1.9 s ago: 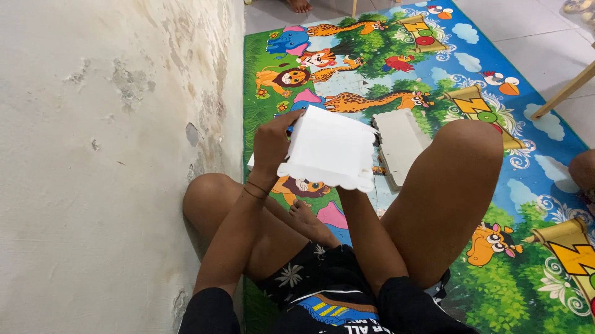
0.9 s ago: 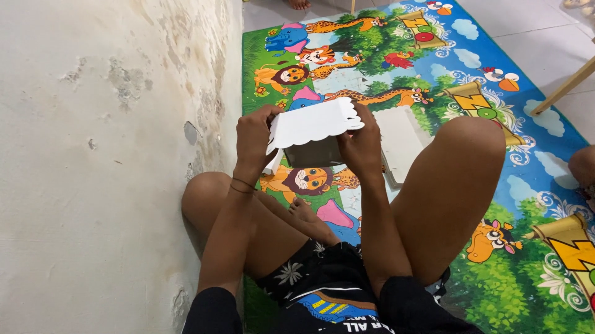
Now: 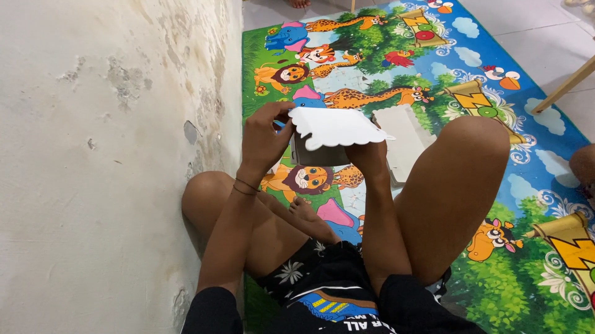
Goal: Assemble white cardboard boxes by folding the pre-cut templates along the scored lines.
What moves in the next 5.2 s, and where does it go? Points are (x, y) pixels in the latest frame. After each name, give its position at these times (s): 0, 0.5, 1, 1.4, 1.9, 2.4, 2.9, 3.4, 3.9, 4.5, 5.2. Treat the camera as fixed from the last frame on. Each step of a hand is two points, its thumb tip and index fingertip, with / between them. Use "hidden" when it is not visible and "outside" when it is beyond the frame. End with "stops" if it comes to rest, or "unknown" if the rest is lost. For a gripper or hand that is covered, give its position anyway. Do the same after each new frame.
white scalloped cardboard box template: (333, 135) (322, 116) (320, 132) (315, 141) (317, 150) (322, 139) (328, 139) (319, 151) (315, 156) (311, 159) (308, 161)
left hand: (294, 117)/(294, 107) (291, 113)/(291, 115) (291, 110)/(287, 104) (288, 107)/(284, 100) (304, 116)/(302, 107) (290, 105)/(283, 92) (293, 110)/(289, 95) (306, 115)/(301, 93) (309, 116)/(311, 107) (302, 116)/(304, 114) (301, 119)/(302, 106)
right hand: (344, 130)/(352, 122) (352, 105)/(381, 87) (355, 107)/(353, 105) (347, 113)/(348, 106) (343, 111)/(342, 96) (353, 110)/(353, 106) (365, 102)/(356, 109) (326, 116)/(325, 114) (315, 122)/(312, 120) (311, 124)/(311, 125) (317, 119)/(314, 123)

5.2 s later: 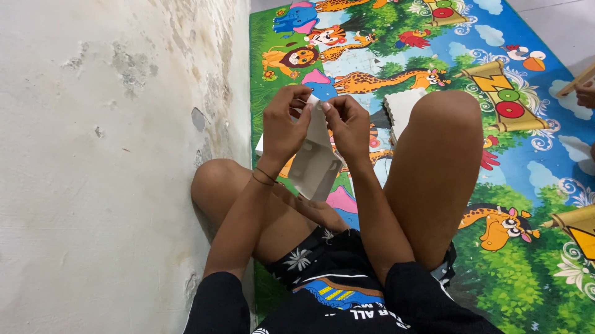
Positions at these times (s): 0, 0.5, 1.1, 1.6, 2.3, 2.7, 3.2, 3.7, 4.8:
white scalloped cardboard box template: (316, 148) (312, 142) (317, 135) (319, 135) (313, 131) stops
left hand: (309, 104)/(310, 90) (316, 106)/(315, 96) (319, 108)/(311, 94) (322, 107)/(318, 102) (330, 109)/(326, 102) (329, 110)/(330, 103) (320, 110)/(323, 102) stops
right hand: (326, 104)/(323, 108) (325, 103)/(321, 108) (331, 103)/(328, 106) (332, 104)/(329, 107) (333, 104)/(333, 106) (335, 104)/(336, 106) (327, 105)/(326, 109) stops

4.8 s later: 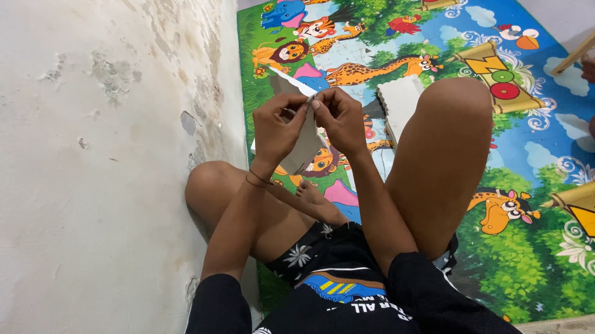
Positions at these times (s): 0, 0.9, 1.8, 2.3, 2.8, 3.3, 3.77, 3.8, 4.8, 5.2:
white scalloped cardboard box template: (302, 130) (305, 133) (302, 142) (300, 139) (300, 139) (302, 137) (302, 131) (302, 131) (311, 139) (307, 138)
right hand: (315, 102)/(313, 104) (318, 96)/(315, 98) (316, 104)/(316, 105) (313, 105)/(313, 107) (312, 107)/(313, 109) (311, 105)/(312, 107) (314, 102)/(313, 98) (313, 102)/(313, 98) (310, 108)/(307, 88) (303, 110)/(300, 91)

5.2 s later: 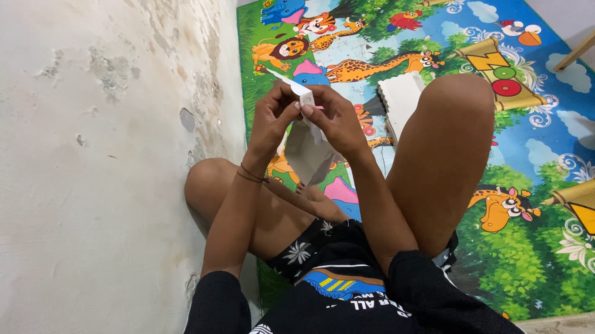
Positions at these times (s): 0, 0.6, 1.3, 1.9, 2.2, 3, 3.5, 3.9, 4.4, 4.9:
white scalloped cardboard box template: (307, 135) (302, 134) (309, 121) (310, 114) (310, 108) (303, 107) (310, 118) (314, 124) (315, 131) (316, 136)
left hand: (300, 102)/(301, 99) (295, 118)/(296, 110) (295, 98)/(299, 95) (302, 103)/(299, 102) (295, 92)/(294, 82) (292, 92)/(287, 74) (302, 99)/(300, 81) (301, 94)/(299, 70) (303, 96)/(303, 87) (303, 101)/(303, 109)
right hand: (303, 107)/(300, 87) (304, 134)/(295, 71) (299, 108)/(327, 63) (296, 106)/(328, 62) (290, 116)/(324, 61) (312, 98)/(317, 75) (320, 96)/(318, 79) (320, 95)/(318, 89) stops

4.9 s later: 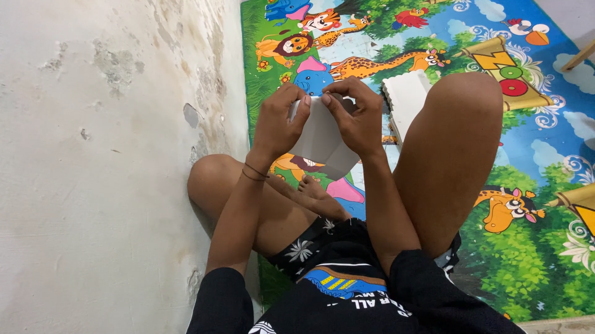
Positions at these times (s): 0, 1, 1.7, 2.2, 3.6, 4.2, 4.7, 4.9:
white scalloped cardboard box template: (320, 133) (317, 121) (307, 128) (310, 135) (317, 138) (320, 128) (309, 140) (306, 149)
left hand: (308, 96)/(308, 105) (305, 90)/(306, 76) (303, 92)/(308, 90) (308, 94)/(308, 79) (308, 115)/(300, 93) (309, 115)/(298, 95) (304, 112)/(297, 92) (311, 114)/(305, 94)
right hand: (326, 92)/(323, 88) (327, 91)/(323, 89) (313, 95)/(315, 81) (316, 91)/(315, 89) (318, 108)/(318, 109) (329, 121)/(330, 119) (311, 111)/(314, 106) (314, 104)/(316, 96)

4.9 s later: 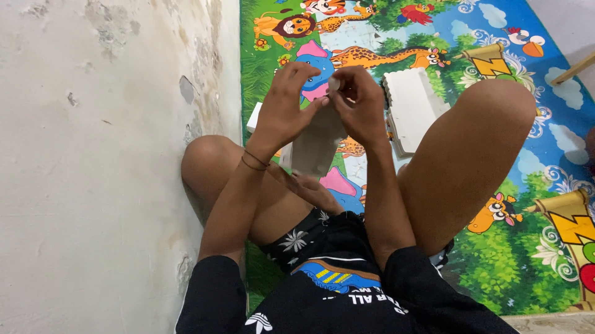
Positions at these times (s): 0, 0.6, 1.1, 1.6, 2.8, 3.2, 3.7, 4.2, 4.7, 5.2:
white scalloped cardboard box template: (316, 135) (326, 131) (321, 118) (326, 121) (328, 119) (330, 122) (340, 114) (343, 110) (343, 114) (343, 115)
left hand: (325, 98)/(321, 75) (332, 90)/(335, 84) (330, 85)/(337, 78) (330, 86)/(337, 73) (341, 88)/(350, 66) (344, 97)/(337, 66) (338, 87)/(334, 71) (334, 87)/(338, 66) (329, 83)/(332, 72) (330, 83)/(333, 71)
right hand: (329, 87)/(333, 80) (364, 79)/(360, 81) (361, 73)/(356, 67) (369, 71)/(376, 59) (356, 79)/(374, 64) (352, 81)/(370, 64) (353, 81)/(359, 66) (353, 80)/(346, 76) (343, 83)/(336, 79) (338, 83)/(336, 82)

